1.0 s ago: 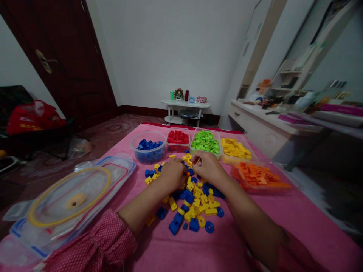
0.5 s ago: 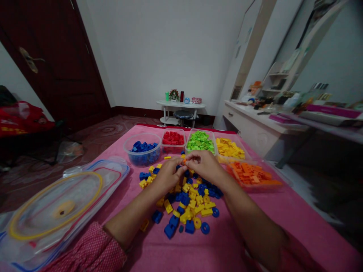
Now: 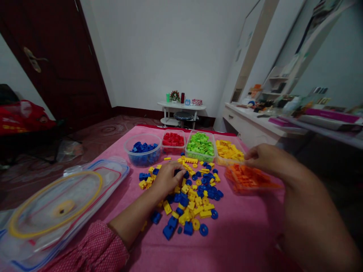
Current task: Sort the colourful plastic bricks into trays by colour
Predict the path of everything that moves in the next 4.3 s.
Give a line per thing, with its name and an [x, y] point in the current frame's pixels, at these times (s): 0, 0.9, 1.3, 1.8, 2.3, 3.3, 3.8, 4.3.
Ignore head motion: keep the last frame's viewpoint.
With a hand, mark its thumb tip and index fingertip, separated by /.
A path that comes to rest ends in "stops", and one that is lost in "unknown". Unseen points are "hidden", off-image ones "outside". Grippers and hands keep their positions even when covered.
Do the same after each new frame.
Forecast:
left hand: [184, 171]/[185, 174] [181, 173]/[183, 173] [181, 169]/[184, 171] [170, 158]/[172, 160] [150, 173]/[153, 172] [167, 145]/[174, 148] [168, 156]/[172, 153] [167, 175]/[171, 172]

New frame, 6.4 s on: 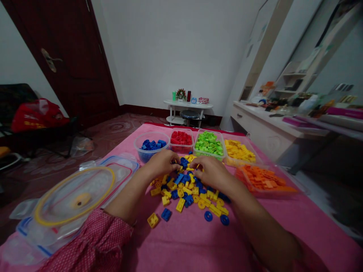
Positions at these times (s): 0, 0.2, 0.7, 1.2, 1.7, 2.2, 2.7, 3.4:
handful of blue bricks: hidden hidden [185, 179] [186, 174] [185, 167] [189, 170] [155, 136] hidden
left hand: [178, 167]/[181, 166] [177, 175]/[179, 175] [181, 184]/[179, 180] [183, 176]/[182, 178] [188, 157]/[194, 163] [195, 151]/[203, 162] [165, 133]/[164, 131] [178, 150]/[184, 146]
right hand: [196, 173]/[190, 169] [191, 180]/[181, 173] [192, 182]/[186, 175] [188, 180]/[188, 176] [196, 162]/[193, 161] [192, 159]/[190, 163] [210, 147]/[206, 143] [216, 165]/[211, 166]

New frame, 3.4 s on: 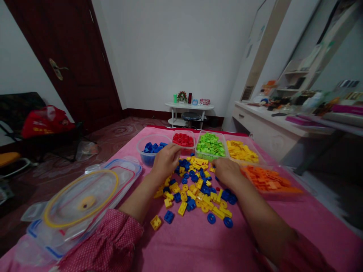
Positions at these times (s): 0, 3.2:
left hand: [180, 152]/[185, 149] [189, 168]/[188, 167]
right hand: [218, 167]/[213, 167] [189, 156]/[192, 155]

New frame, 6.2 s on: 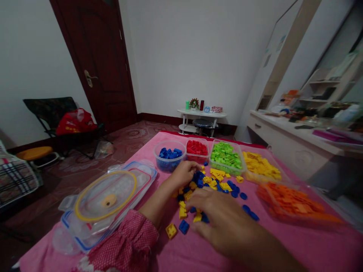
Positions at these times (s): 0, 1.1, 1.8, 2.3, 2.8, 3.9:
left hand: [196, 169]/[203, 169] [198, 184]/[199, 179] [197, 177]/[191, 177] [200, 170]/[196, 176] [202, 169]/[205, 174] [196, 155]/[198, 152]
right hand: [192, 228]/[186, 215] [208, 194]/[205, 186] [212, 200]/[202, 201] [207, 214]/[191, 218] [220, 179]/[212, 178] [221, 169]/[217, 167]

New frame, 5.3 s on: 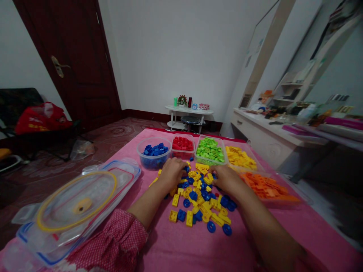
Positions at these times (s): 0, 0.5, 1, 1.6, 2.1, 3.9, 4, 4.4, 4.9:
left hand: [185, 172]/[189, 169] [195, 160]/[196, 166] unknown
right hand: [215, 180]/[209, 175] [200, 167]/[198, 162] [211, 166]/[208, 164] [220, 191]/[217, 188] [191, 151]/[191, 153] unknown

